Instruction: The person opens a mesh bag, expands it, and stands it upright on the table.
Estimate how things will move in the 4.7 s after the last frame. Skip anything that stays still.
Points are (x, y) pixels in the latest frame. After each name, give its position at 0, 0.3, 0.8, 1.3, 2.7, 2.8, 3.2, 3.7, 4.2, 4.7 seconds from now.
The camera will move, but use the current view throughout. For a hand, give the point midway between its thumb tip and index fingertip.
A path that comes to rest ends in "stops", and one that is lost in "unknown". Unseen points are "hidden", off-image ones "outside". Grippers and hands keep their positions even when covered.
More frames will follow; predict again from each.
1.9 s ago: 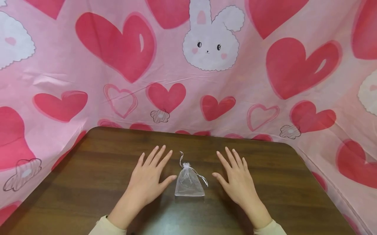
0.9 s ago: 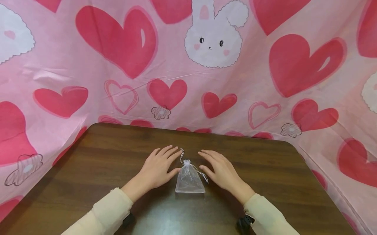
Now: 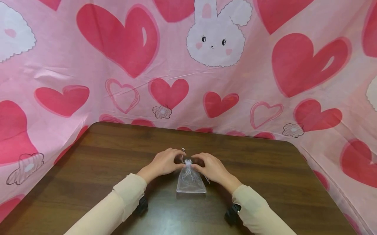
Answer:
right hand: (191, 163) (189, 167) (191, 165) (193, 166) (197, 168) (197, 168) (200, 166) (203, 165) (204, 165) (206, 166)

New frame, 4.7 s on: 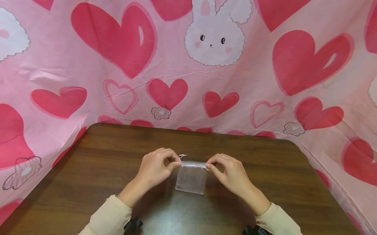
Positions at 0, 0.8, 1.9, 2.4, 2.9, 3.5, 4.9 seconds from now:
small white mesh drawstring bag: (191, 178) (192, 177) (191, 174) (191, 175) (193, 172) (194, 168) (193, 158)
left hand: (179, 165) (178, 165) (183, 161) (187, 163) (183, 168) (182, 164) (182, 162)

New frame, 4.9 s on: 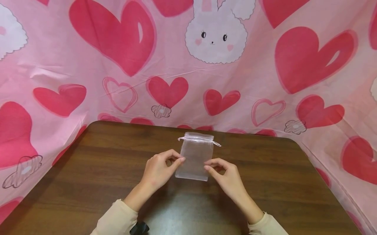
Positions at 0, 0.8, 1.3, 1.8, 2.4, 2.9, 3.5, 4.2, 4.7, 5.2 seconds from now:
small white mesh drawstring bag: (194, 157) (195, 157) (198, 168) (199, 169) (194, 171) (194, 174) stops
left hand: (183, 162) (184, 165) (181, 165) (186, 168) (182, 166) (182, 166) (185, 166) (187, 165) (191, 166) (189, 170)
right hand: (205, 168) (207, 165) (209, 164) (210, 164) (213, 165) (213, 163) (208, 167) (204, 169) stops

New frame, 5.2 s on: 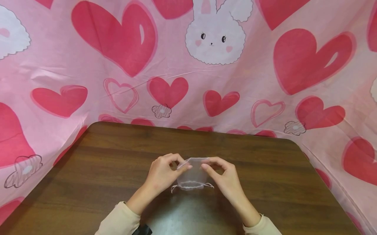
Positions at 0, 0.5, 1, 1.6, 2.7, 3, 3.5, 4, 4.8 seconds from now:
small white mesh drawstring bag: (193, 174) (195, 174) (197, 174) (199, 175) (198, 166) (193, 162) (190, 164) (197, 164) (196, 172)
left hand: (189, 169) (190, 166) (193, 166) (196, 167) (192, 164) (191, 160) (195, 166) stops
right hand: (202, 166) (202, 165) (202, 164) (202, 164) (211, 158) (203, 162) (197, 167) stops

